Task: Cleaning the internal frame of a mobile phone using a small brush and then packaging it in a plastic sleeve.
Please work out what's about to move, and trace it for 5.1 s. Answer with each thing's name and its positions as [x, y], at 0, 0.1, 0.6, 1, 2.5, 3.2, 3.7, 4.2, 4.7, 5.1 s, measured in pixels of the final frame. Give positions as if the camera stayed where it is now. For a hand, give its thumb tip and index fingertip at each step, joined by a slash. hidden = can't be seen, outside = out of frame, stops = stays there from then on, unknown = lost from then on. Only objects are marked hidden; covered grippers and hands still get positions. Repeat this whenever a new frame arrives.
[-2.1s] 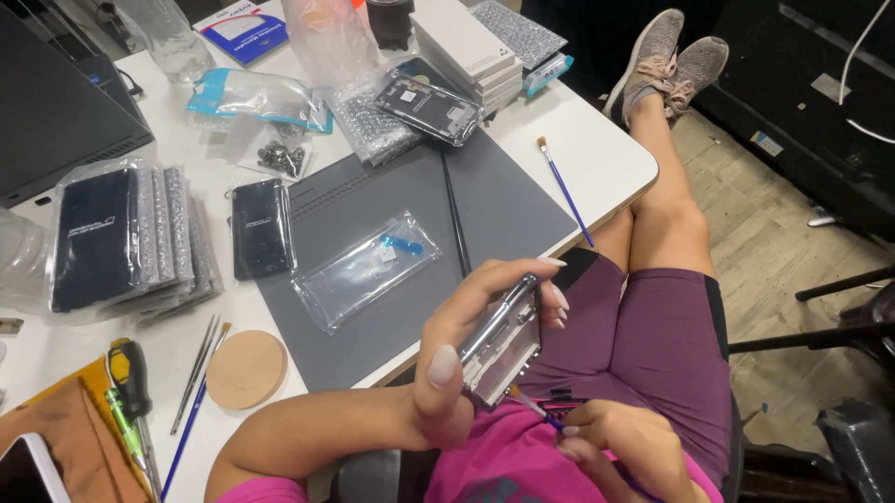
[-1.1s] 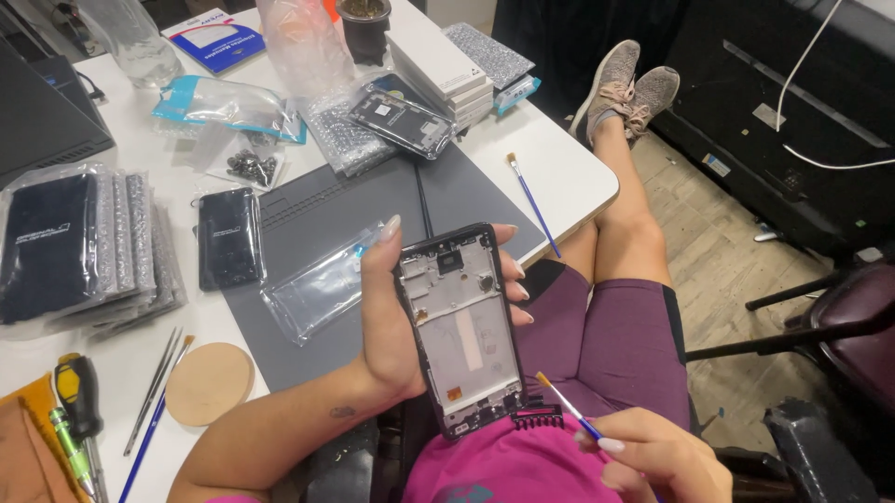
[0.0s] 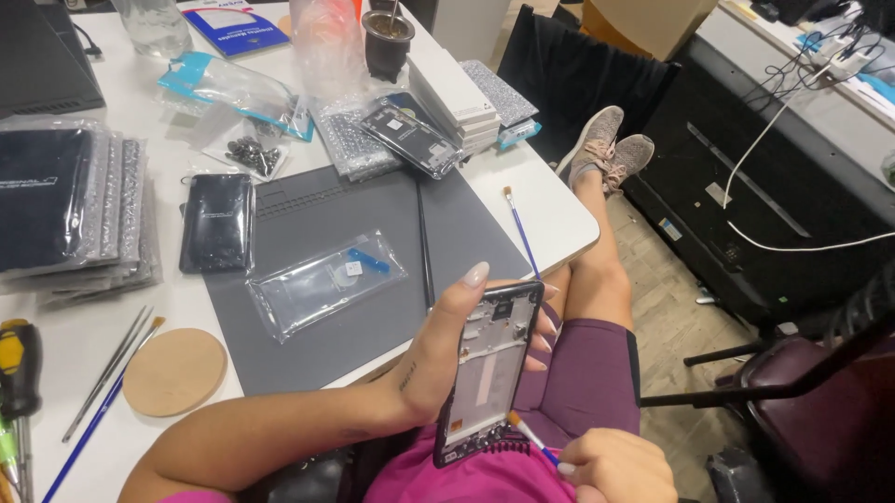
black phone screen frame: [489, 372] [487, 377] [486, 393] [488, 392] [505, 399] [502, 403] [501, 402] [505, 405] [511, 399] [507, 393]
small blue-handled brush: [557, 462] [571, 438] [605, 400] [609, 407] [592, 408] [619, 422] [605, 426] [582, 416] [565, 437] [558, 451]
left hand: [475, 266]/[555, 301] [480, 270]/[556, 305] [498, 288]/[566, 321] [508, 288]/[565, 331] [522, 297]/[571, 346] [522, 296]/[581, 341] [518, 297]/[578, 342] [525, 302]/[578, 353] [529, 303]/[580, 348] [519, 285]/[575, 334]
right hand: [572, 453]/[573, 487] [598, 449]/[579, 445] [630, 437]/[607, 411] [619, 406]/[617, 405] [628, 412]/[593, 424] [655, 413]/[614, 428] [641, 416]/[608, 444] [611, 432]/[577, 439] [577, 418]/[568, 450] [567, 435]/[568, 459]

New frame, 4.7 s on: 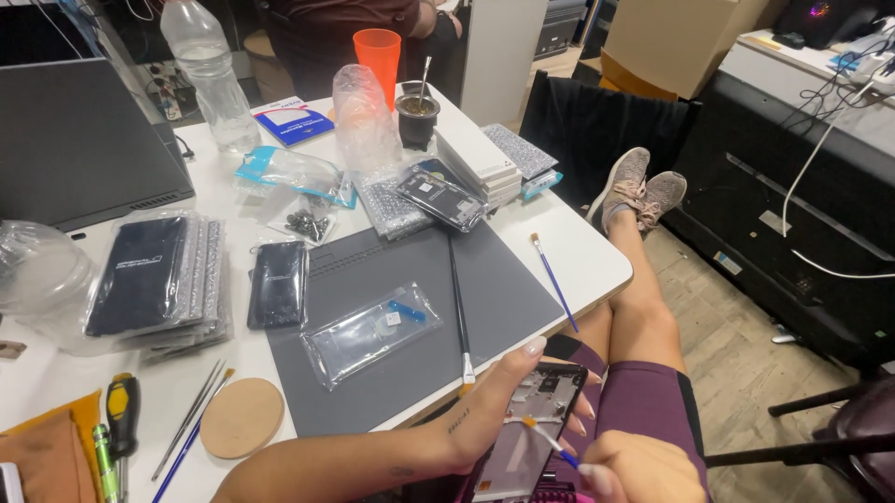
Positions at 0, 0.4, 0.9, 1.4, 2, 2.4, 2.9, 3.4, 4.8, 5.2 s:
black phone screen frame: [529, 433] [524, 427] [525, 428] [523, 429] [520, 419] [521, 416] [518, 418] [515, 413] [506, 395] [501, 387]
small blue-handled brush: [583, 471] [580, 488] [558, 463] [558, 469] outside outside [557, 476] [573, 496] outside [613, 487]
left hand: [538, 338]/[596, 382] [527, 322]/[590, 368] [521, 319]/[592, 363] [518, 320]/[590, 365] [517, 321]/[583, 360] [513, 324]/[584, 353] [508, 318]/[580, 351] [502, 307]/[579, 346] [484, 289]/[560, 322] [476, 285]/[550, 312]
right hand: [591, 450]/[590, 486] [587, 470]/[591, 496] [565, 496]/[564, 477] outside/[564, 473] [568, 496]/outside [592, 491]/outside [581, 502]/[557, 481] [583, 490]/outside [580, 487]/outside [606, 434]/[581, 479]

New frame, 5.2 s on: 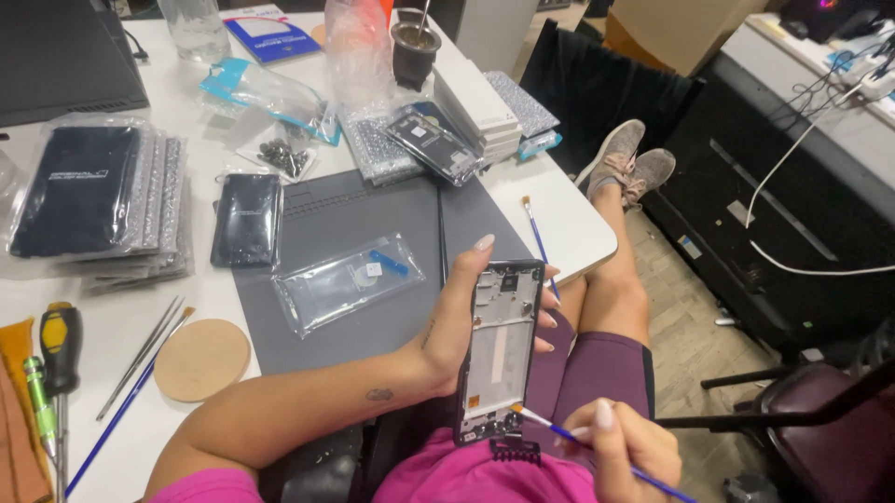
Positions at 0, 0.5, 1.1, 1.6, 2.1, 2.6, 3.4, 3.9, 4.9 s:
black phone screen frame: [499, 349] [286, 184] [528, 390] [540, 396] [641, 376] [679, 417] [644, 425] [645, 431] [557, 425]
small blue-handled brush: [598, 453] [531, 308] [502, 293] stops
clear plastic sleeve with blue tape and white label: [350, 284] [350, 284] [350, 284] [344, 275] [455, 375] [493, 422] [505, 458] [506, 452] [503, 448]
left hand: [486, 241]/[557, 277] [126, 139]/[283, 58] [538, 346]/[525, 317] [376, 300]/[362, 239] [454, 426]/[457, 308] [479, 471]/[504, 381] outside/[477, 464] outside/[476, 449] outside/[483, 444]
right hand: [604, 404]/[569, 444] [508, 284]/[523, 275] [506, 416]/[498, 366] [540, 420]/[505, 363] [612, 422]/[607, 315] [661, 470]/[636, 352] [679, 450]/[602, 377] [625, 464]/[606, 381] [505, 467]/[544, 377]

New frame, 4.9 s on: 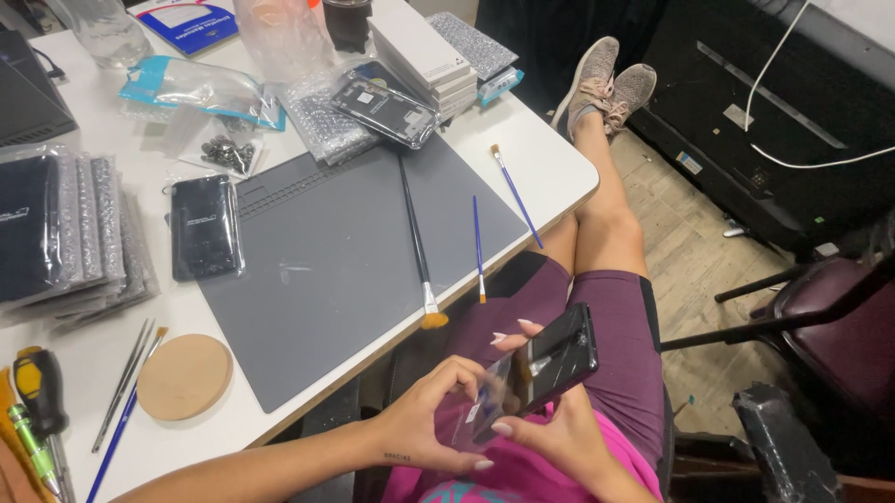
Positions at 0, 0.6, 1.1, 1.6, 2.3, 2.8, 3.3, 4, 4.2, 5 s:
black phone screen frame: [538, 373] [521, 377] [485, 383] [474, 407] [455, 393] [456, 402] [453, 395] [369, 257] [222, 202] [192, 222]
clear plastic sleeve with blue tape and white label: [482, 405] [477, 406] [465, 406] [462, 418] [452, 399] [456, 406] [451, 397] [365, 259] [219, 202] [191, 223]
left hand: [485, 465]/[469, 404] [472, 456]/[483, 351] [483, 450]/[496, 372] [488, 455]/[479, 401] [482, 423]/[479, 366] [494, 424]/[481, 374] [485, 426]/[471, 359] [408, 290]/[352, 197] [288, 200]/[178, 147] [232, 211]/[170, 193]
right hand: [490, 423]/[522, 327] [502, 409]/[565, 287] [471, 438]/[523, 306] [468, 438]/[484, 350] [482, 437]/[471, 381] [477, 423]/[470, 408] [475, 393]/[482, 410] [557, 339]/[551, 323] [568, 342]/[562, 335] [560, 353]/[554, 356]

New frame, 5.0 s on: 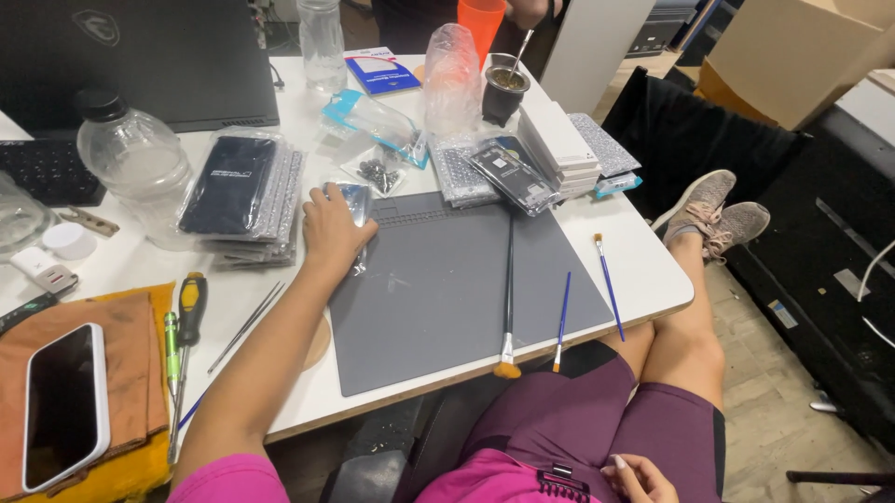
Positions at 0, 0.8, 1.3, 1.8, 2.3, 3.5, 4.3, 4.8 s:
gray metallic phone frame: [515, 176] [515, 176] [507, 161] [501, 203] [522, 229] [564, 334] [570, 339] [537, 213]
clear plastic sleeve with round yellow sticker: [515, 176] [515, 176] [507, 161] [504, 192] [528, 214] [450, 266] [493, 293] [493, 293]
left hand: [371, 224]/[333, 196] [439, 215]/[425, 189] [516, 190]/[522, 188] [488, 136]/[496, 133] [523, 154]/[527, 158] [458, 205]/[443, 212] [616, 341]/[646, 297] [559, 148]/[606, 172]
right hand: [618, 459]/[609, 461] [617, 453]/[606, 456] [622, 452]/[610, 455] [619, 446]/[610, 453] [626, 401]/[619, 384] [569, 382]/[558, 373] [543, 385]/[527, 383] [568, 331]/[577, 339]

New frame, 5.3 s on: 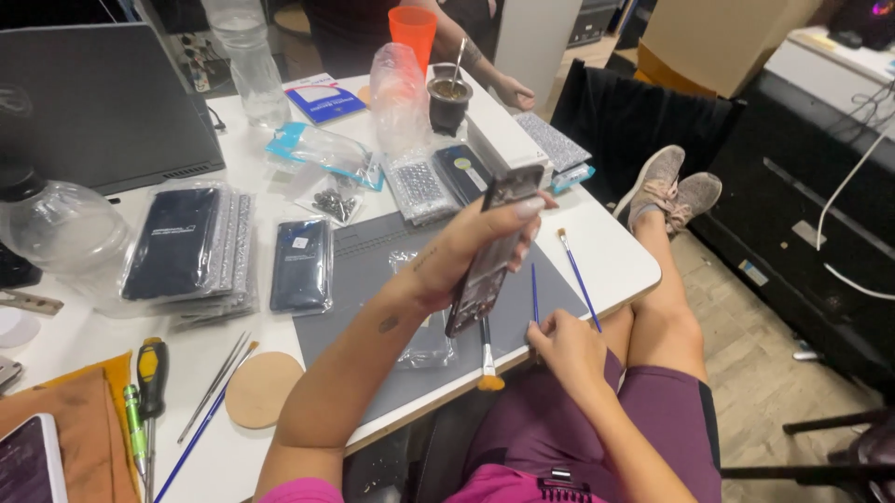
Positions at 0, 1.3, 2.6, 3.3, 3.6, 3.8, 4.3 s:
small blue-handled brush: [536, 310] [657, 462] [671, 451] [676, 444] [694, 449] [697, 450] [714, 453]
gray metallic phone frame: [494, 251] [597, 311] [628, 422] [613, 419] stops
left hand: [529, 207]/[555, 207] [644, 360]/[623, 267] [627, 355]/[706, 372] [610, 342]/[691, 367] [603, 341]/[686, 365] [606, 340]/[689, 368] [620, 357]/[686, 367]
right hand: [532, 325]/[546, 338] [671, 478]/[661, 457] [672, 442]/[679, 446] [668, 428]/[683, 429] [688, 421]/[699, 432] [695, 422]/[704, 438] [712, 435]/[720, 441]

